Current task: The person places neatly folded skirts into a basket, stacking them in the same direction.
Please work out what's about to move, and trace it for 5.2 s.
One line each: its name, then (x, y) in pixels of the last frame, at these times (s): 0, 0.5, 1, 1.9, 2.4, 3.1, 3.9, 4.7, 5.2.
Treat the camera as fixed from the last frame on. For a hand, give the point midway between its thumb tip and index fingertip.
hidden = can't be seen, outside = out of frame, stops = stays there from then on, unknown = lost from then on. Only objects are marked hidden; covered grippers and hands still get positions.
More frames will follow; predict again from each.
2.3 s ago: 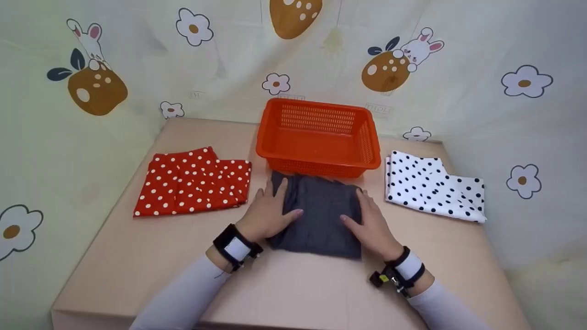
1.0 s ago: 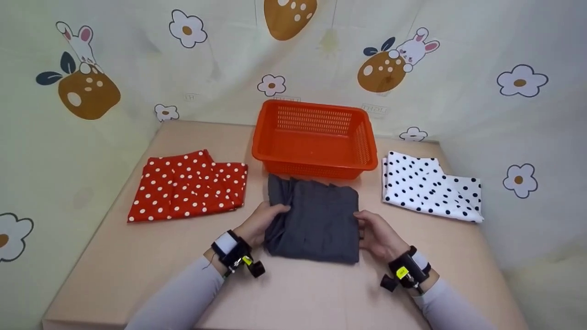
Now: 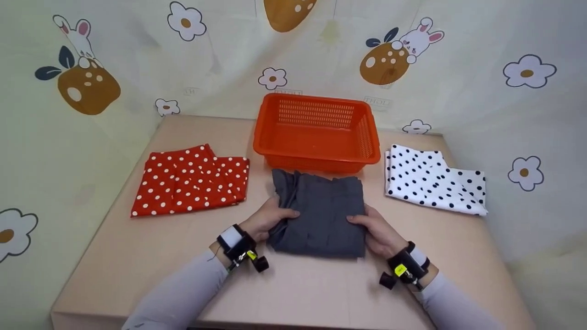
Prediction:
folded dark gray skirt: (318, 214) (323, 206) (323, 174) (321, 132) (316, 128) (312, 139) stops
left hand: (285, 206) (298, 200) (297, 165) (289, 126) (285, 121) (266, 111) (284, 115) (363, 165) (394, 191)
right hand: (341, 211) (349, 199) (352, 169) (352, 128) (352, 126) (361, 126) (370, 124) (401, 151) (465, 174)

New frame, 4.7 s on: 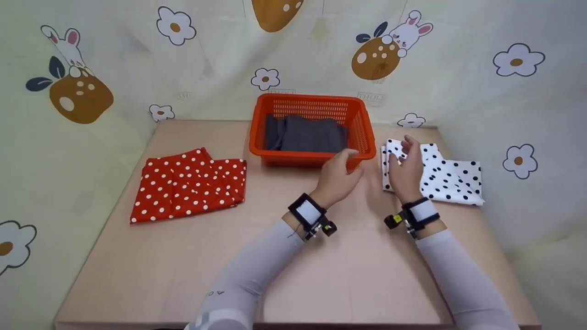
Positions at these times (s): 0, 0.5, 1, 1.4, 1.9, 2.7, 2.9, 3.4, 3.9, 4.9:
white skirt with black polka dots: (430, 175) (430, 175) (430, 175) (427, 173) (426, 178) (417, 208) (404, 211) (363, 212) (313, 210) (316, 209)
left hand: (358, 161) (391, 185) (393, 197) (394, 198) (383, 196) (362, 241) (349, 247) (309, 251) (266, 245) (268, 216)
right hand: (396, 146) (460, 165) (465, 191) (467, 193) (464, 200) (453, 235) (441, 241) (398, 239) (350, 231) (364, 203)

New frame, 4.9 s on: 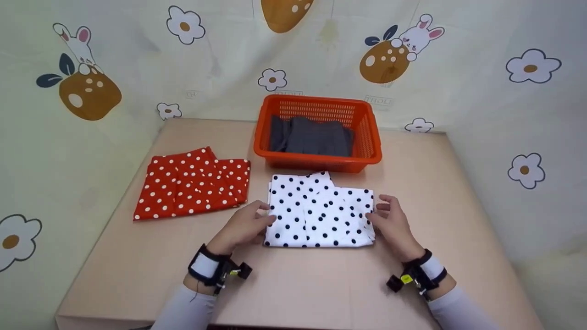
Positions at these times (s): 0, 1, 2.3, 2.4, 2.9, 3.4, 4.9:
white skirt with black polka dots: (319, 213) (322, 213) (324, 203) (326, 201) (329, 184) (337, 149) (323, 119)
left hand: (270, 217) (283, 219) (280, 205) (280, 204) (281, 191) (288, 153) (278, 120)
right hand: (368, 208) (349, 221) (355, 214) (357, 213) (363, 198) (374, 160) (355, 135)

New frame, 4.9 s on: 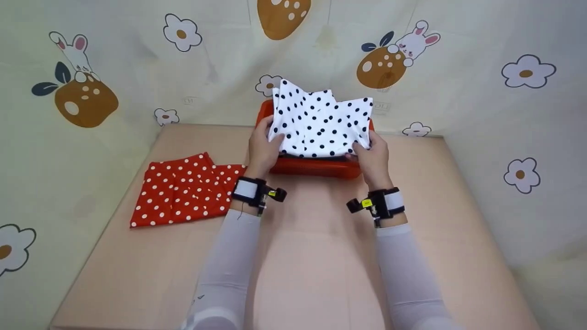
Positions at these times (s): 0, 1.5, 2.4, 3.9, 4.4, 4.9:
white skirt with black polka dots: (320, 125) (316, 141) stops
red skirt with white polka dots: (188, 192) (188, 192) (188, 192) (193, 193) (195, 198) (213, 211)
left hand: (276, 126) (280, 133) (225, 160) (146, 206) (152, 214) (168, 229)
right hand: (352, 140) (342, 139) (296, 161) (231, 205) (233, 217) (254, 228)

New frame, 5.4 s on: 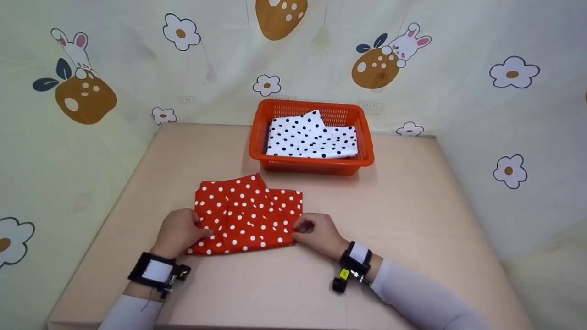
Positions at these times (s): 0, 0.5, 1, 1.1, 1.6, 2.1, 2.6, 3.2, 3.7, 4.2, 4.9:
red skirt with white polka dots: (247, 217) (293, 218) (317, 218) stops
left hand: (203, 234) (252, 231) (278, 228) (277, 228) (274, 226) (269, 215) (265, 212) (268, 212) (275, 217) (284, 221) (287, 222)
right hand: (287, 236) (332, 236) (356, 237) (356, 237) (365, 225) (374, 216) (369, 220) (371, 217) (369, 220) (355, 226) (348, 230)

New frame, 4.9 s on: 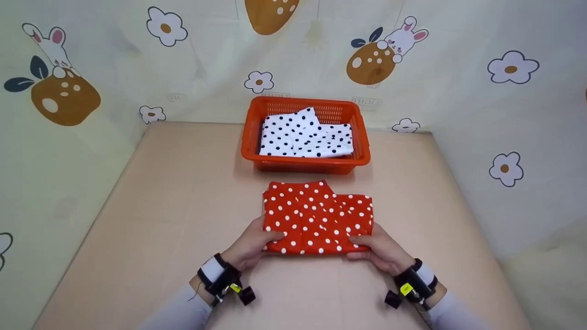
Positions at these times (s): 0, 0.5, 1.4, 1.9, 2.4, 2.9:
red skirt with white polka dots: (316, 220) (317, 218) (320, 207) (318, 185) (316, 147) (313, 124)
left hand: (282, 224) (280, 221) (278, 211) (272, 190) (268, 150) (268, 128)
right hand: (344, 230) (347, 230) (352, 219) (352, 198) (349, 158) (348, 131)

